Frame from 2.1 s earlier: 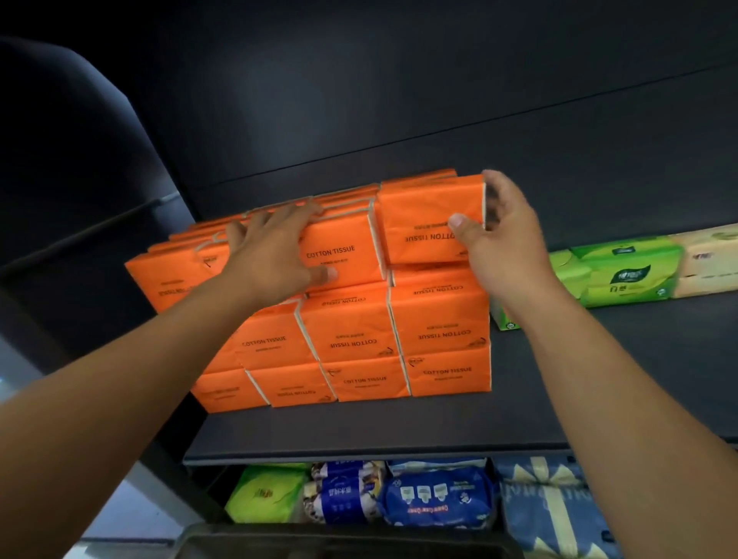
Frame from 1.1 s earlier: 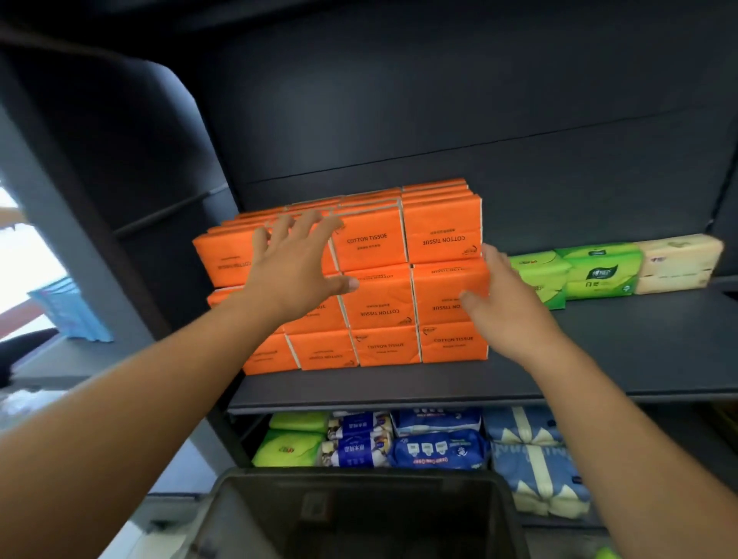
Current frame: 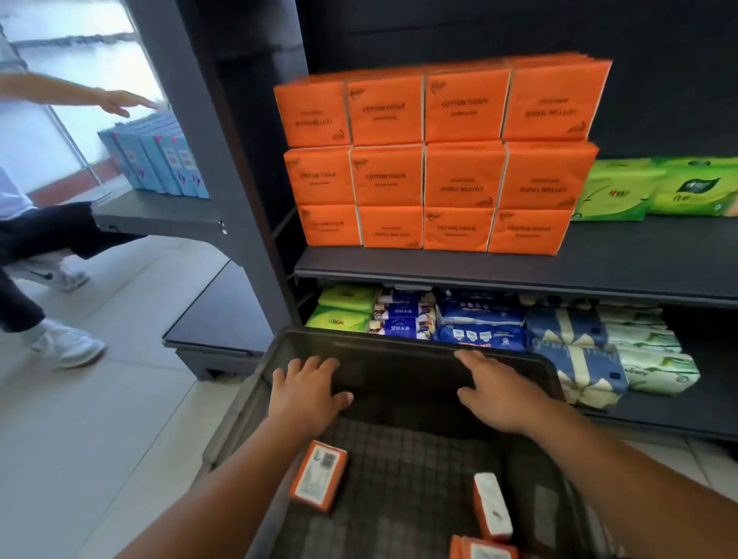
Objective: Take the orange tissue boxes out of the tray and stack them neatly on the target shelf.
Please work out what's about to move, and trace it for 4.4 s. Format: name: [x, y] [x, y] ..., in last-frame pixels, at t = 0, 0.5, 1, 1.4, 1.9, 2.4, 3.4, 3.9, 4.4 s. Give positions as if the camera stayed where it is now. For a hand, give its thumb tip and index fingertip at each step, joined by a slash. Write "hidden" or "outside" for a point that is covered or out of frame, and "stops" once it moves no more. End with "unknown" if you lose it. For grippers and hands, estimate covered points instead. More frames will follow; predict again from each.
orange cotton tissue pack: [318, 475] [318, 475] [327, 457] [327, 455] [340, 454] [352, 427] [295, 265] [301, 188] [315, 103]
orange cotton tissue pack: [492, 505] [492, 505] [492, 505] [492, 505] [492, 505] [478, 507] [405, 272] [402, 173] [433, 117]
left hand: [353, 387]/[338, 351] [333, 446]/[324, 434] [342, 499]/[318, 452] [340, 498]/[325, 440] [330, 450]/[338, 427] [338, 417]/[342, 424] [274, 257]/[253, 225] [271, 199]/[268, 162] [283, 100]/[303, 72]
right hand: [456, 389]/[455, 345] [449, 438]/[447, 410] [463, 453]/[457, 445] [470, 456]/[469, 438] [470, 466]/[470, 461] [479, 494]/[481, 471] [419, 276]/[418, 235] [411, 178]/[421, 127] [443, 121]/[460, 61]

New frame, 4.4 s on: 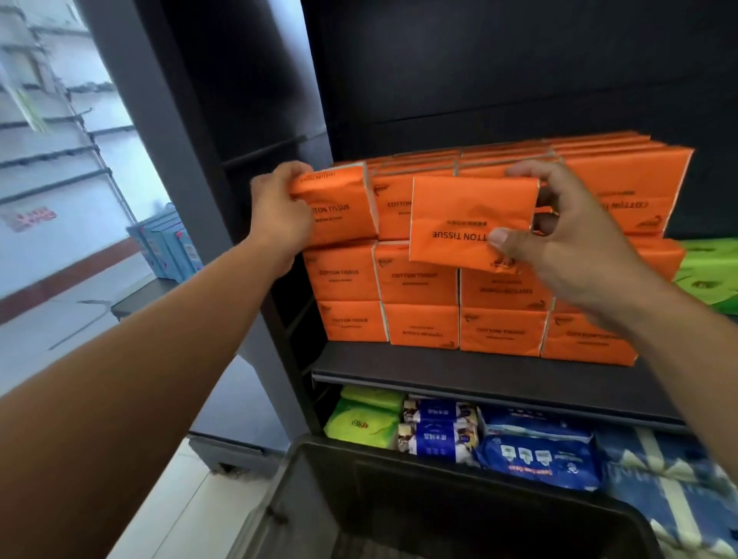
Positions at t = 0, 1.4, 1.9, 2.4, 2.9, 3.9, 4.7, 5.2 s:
orange cotton tissue pack: [473, 222] [414, 211] stops
left hand: [299, 203]/[322, 171] [362, 234]/[333, 175] [365, 252]/[340, 191] [398, 422]/[374, 357] outside/[429, 519] outside outside outside
right hand: [485, 229]/[504, 163] [437, 241]/[479, 158] [457, 265]/[504, 178] [492, 470]/[495, 395] outside outside outside outside

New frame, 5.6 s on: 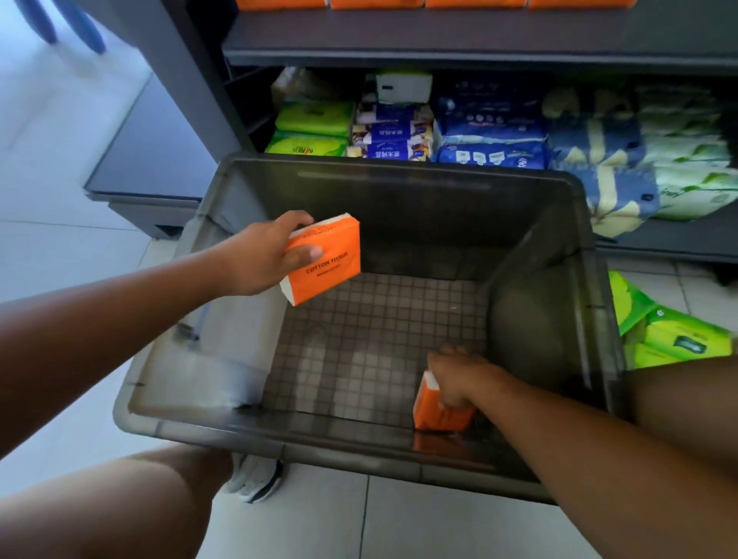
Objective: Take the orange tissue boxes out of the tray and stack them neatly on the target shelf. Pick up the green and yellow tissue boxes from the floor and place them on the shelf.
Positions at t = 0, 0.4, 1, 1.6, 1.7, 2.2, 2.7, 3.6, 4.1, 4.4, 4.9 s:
orange cotton tissue pack: [322, 259] [312, 209] [350, 49] hidden hidden outside outside outside stops
orange cotton tissue pack: [442, 406] [447, 279] outside hidden hidden hidden outside outside stops
left hand: [321, 248]/[312, 218] [302, 186]/[288, 171] [327, 70]/[302, 28] unknown
right hand: [443, 400]/[433, 362] [444, 272]/[458, 244] outside outside outside outside outside outside unknown

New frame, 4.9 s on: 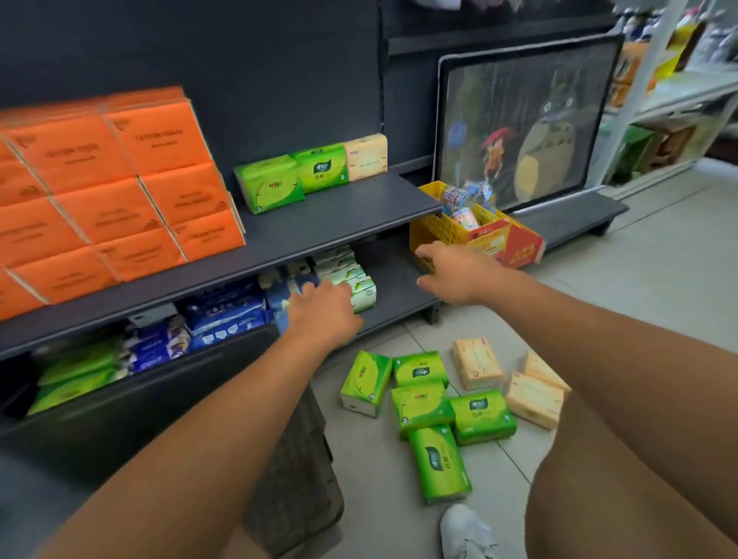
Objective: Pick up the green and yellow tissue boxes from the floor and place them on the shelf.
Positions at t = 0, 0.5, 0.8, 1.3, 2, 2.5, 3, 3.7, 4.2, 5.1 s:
lime green tissue pack with red logo: [367, 382] [367, 382] [367, 378] [368, 380] [368, 371] [393, 317] [344, 196] [297, 209] [287, 188] [272, 181]
lime green tissue pack with red logo: [422, 407] [422, 407] [422, 407] [422, 407] [419, 403] [435, 357] [426, 271] [375, 229] [328, 215] [289, 208]
left hand: [359, 317]/[346, 294] [376, 373]/[363, 358] [391, 400]/[351, 373] [376, 395]/[350, 373] [368, 396]/[350, 359] [379, 346]/[376, 298] [323, 235]/[319, 174] [299, 219]/[290, 189] [275, 194]/[265, 180] [286, 208]/[251, 196]
right hand: [418, 276]/[416, 244] [426, 328]/[420, 315] [437, 360]/[432, 348] [441, 388]/[431, 361] [438, 423]/[423, 375] [459, 379]/[441, 333] [453, 294]/[435, 241] [400, 253]/[385, 198] [351, 238]/[335, 188] [293, 222]/[312, 183]

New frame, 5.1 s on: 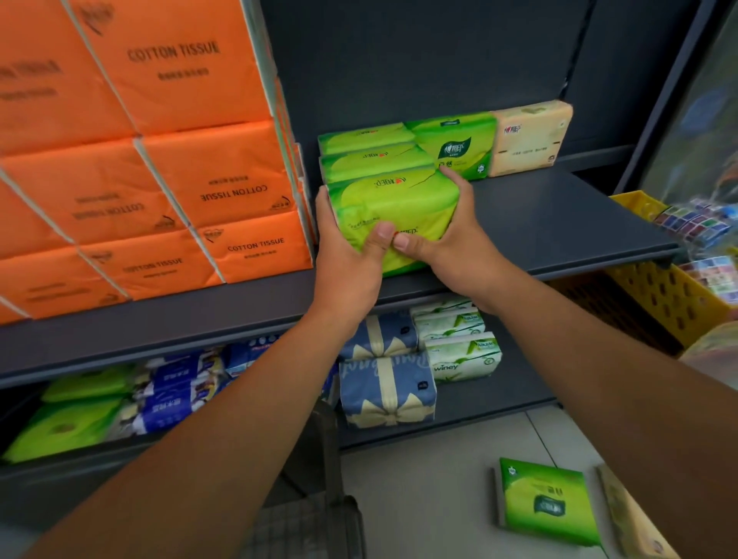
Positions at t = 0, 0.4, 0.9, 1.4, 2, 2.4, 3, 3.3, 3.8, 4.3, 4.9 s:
green tissue pack with dark leaf logo: [548, 501] [548, 501] [548, 501] [548, 501] [548, 501] [548, 501] [547, 500] [566, 509] [555, 519] [581, 540] outside
left hand: [392, 220]/[337, 189] [390, 251]/[306, 221] [665, 484]/[614, 422] outside/[682, 542] [555, 514]/[538, 475] [568, 522]/[554, 492] [566, 497]/[497, 493] [584, 509]/[539, 509] [552, 515]/[515, 506] [572, 535]/[556, 531] outside/[634, 549]
right hand: [398, 242]/[442, 177] [441, 268]/[492, 199] outside/[710, 397] outside outside outside outside outside outside outside outside

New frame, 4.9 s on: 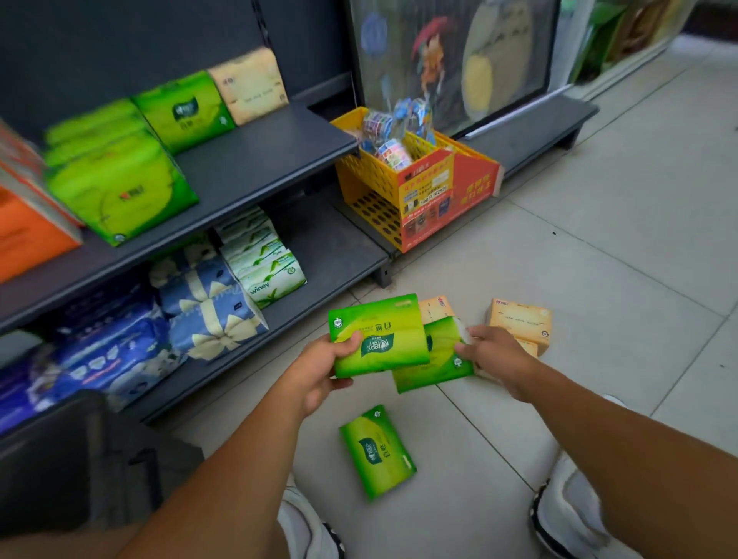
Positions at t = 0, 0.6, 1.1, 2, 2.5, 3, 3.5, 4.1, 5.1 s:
green tissue pack with dark leaf logo: [378, 335] [363, 246] [322, 193] [262, 162] [237, 149] [230, 139] stops
green tissue pack with dark leaf logo: [436, 355] [431, 253] [338, 195] [204, 110] [179, 100] [173, 96] [180, 100] [180, 100] hidden
left hand: [362, 336]/[363, 335] [335, 231]/[334, 227] [283, 178]/[280, 160] [221, 173]/[143, 103] [246, 195]/[196, 131] [247, 182]/[198, 139] [271, 194]/[249, 154] [320, 265]/[313, 235] [392, 465]/[370, 413]
right hand: [451, 345]/[458, 331] [426, 242]/[406, 244] [327, 111]/[327, 154] [255, 168]/[238, 129] [212, 146]/[210, 114] [199, 140]/[211, 116] [263, 158]/[272, 122] [432, 254]/[432, 229] [492, 381]/[491, 370]

